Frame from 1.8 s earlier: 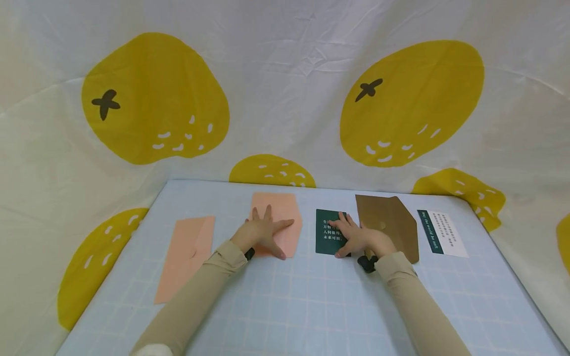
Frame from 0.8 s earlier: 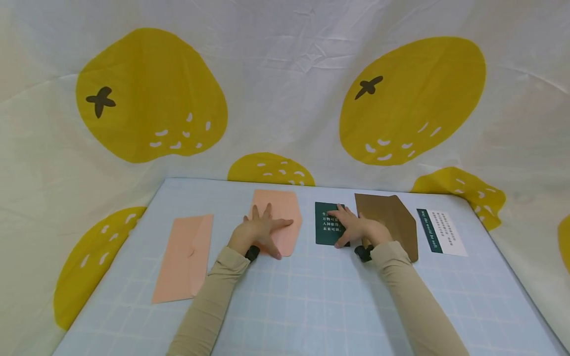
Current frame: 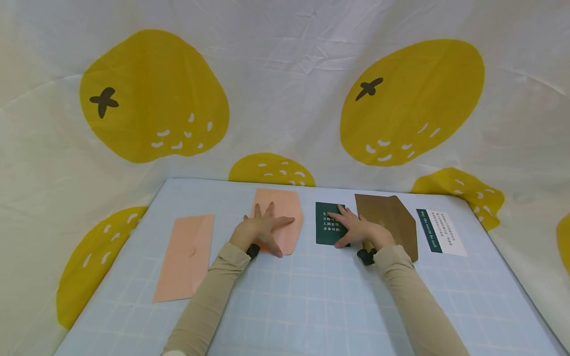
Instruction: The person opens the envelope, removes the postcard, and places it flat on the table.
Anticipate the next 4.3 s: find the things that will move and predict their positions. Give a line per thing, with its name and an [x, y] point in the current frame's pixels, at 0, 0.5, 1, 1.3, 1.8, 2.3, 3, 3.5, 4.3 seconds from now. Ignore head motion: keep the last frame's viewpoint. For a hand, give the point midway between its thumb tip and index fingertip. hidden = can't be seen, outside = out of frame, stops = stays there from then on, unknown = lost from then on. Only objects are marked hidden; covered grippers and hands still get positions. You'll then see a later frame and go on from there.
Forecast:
long pink envelope: [186, 255] [186, 255] [186, 255] [186, 255] [186, 255] [186, 256] [185, 259] [188, 276] [195, 299]
left hand: [286, 238] [287, 236] [287, 235] [272, 237] [204, 256] [185, 262] [186, 268] [189, 285] [195, 308]
right hand: [331, 230] [331, 232] [329, 224] [313, 223] [244, 264] [194, 296] [195, 309] [199, 332] outside

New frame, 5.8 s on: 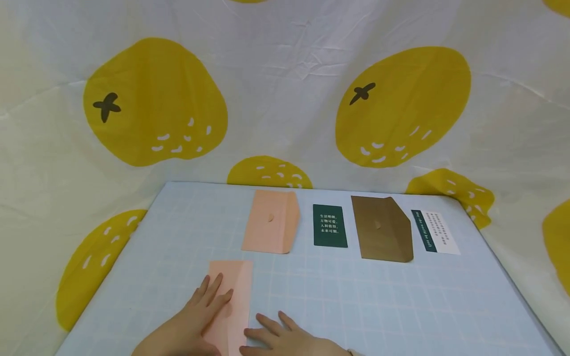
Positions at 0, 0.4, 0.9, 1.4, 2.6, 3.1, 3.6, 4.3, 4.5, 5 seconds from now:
long pink envelope: [224, 311] [244, 313] [266, 313] [281, 312] [287, 308] stops
left hand: [225, 324] [245, 327] [267, 330] [281, 328] [291, 331] [287, 336] [286, 336] [285, 333] stops
right hand: outside outside outside [304, 346] [296, 331] [294, 326] [293, 325] [295, 323] [298, 324] [303, 321]

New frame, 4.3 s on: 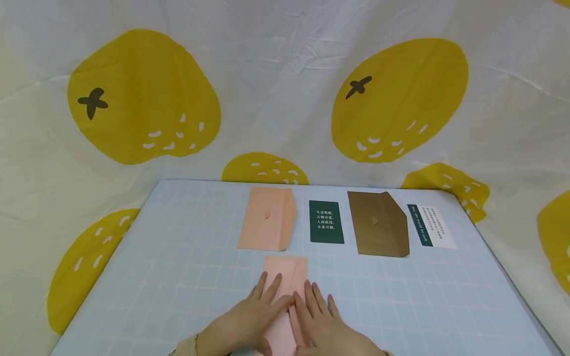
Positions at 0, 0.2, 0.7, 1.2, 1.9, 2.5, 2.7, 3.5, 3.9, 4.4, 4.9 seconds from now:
right hand: [292, 322] [295, 323] [301, 319] [307, 312] [320, 319] [307, 317] [307, 314] unknown

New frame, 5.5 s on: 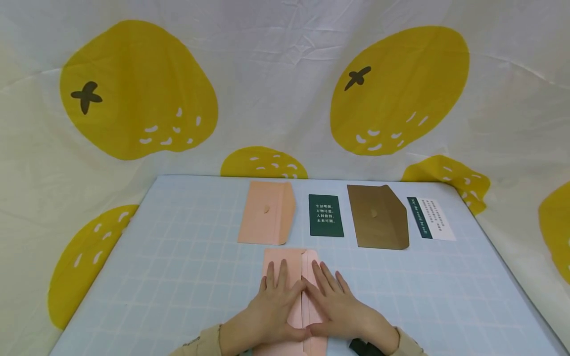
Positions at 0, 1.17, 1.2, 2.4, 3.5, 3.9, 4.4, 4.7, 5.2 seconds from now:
right hand: [302, 306] [299, 309] [299, 309] [308, 310] [308, 308] [313, 309] [315, 309] unknown

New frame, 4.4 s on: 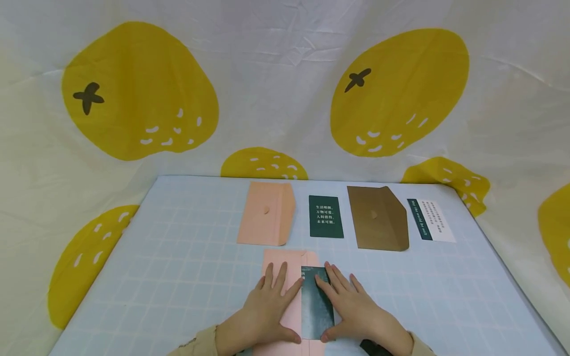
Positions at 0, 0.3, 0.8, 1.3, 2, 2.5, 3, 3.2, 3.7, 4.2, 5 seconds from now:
glossy dark green postcard with corner text: [313, 302] [315, 302] [317, 303] [322, 304] [329, 305] [340, 306] [349, 308] [352, 308] [355, 308] [358, 307] [361, 307]

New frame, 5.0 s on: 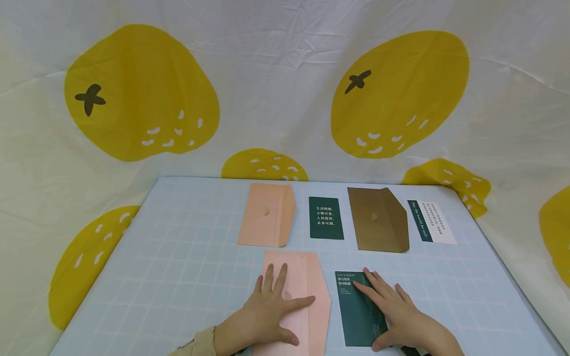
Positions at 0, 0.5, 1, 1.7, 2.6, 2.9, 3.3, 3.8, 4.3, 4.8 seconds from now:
long pink envelope: [288, 303] [288, 303] [287, 302] [281, 304] [262, 306] [254, 307] [244, 307] [231, 306] [216, 306] [193, 299]
glossy dark green postcard with corner text: [362, 309] [362, 308] [361, 308] [359, 308] [348, 308] [343, 308] [335, 308] [322, 308] [307, 309] [286, 309]
left hand: [306, 326] [308, 330] [308, 331] [301, 333] [279, 339] [270, 340] unknown

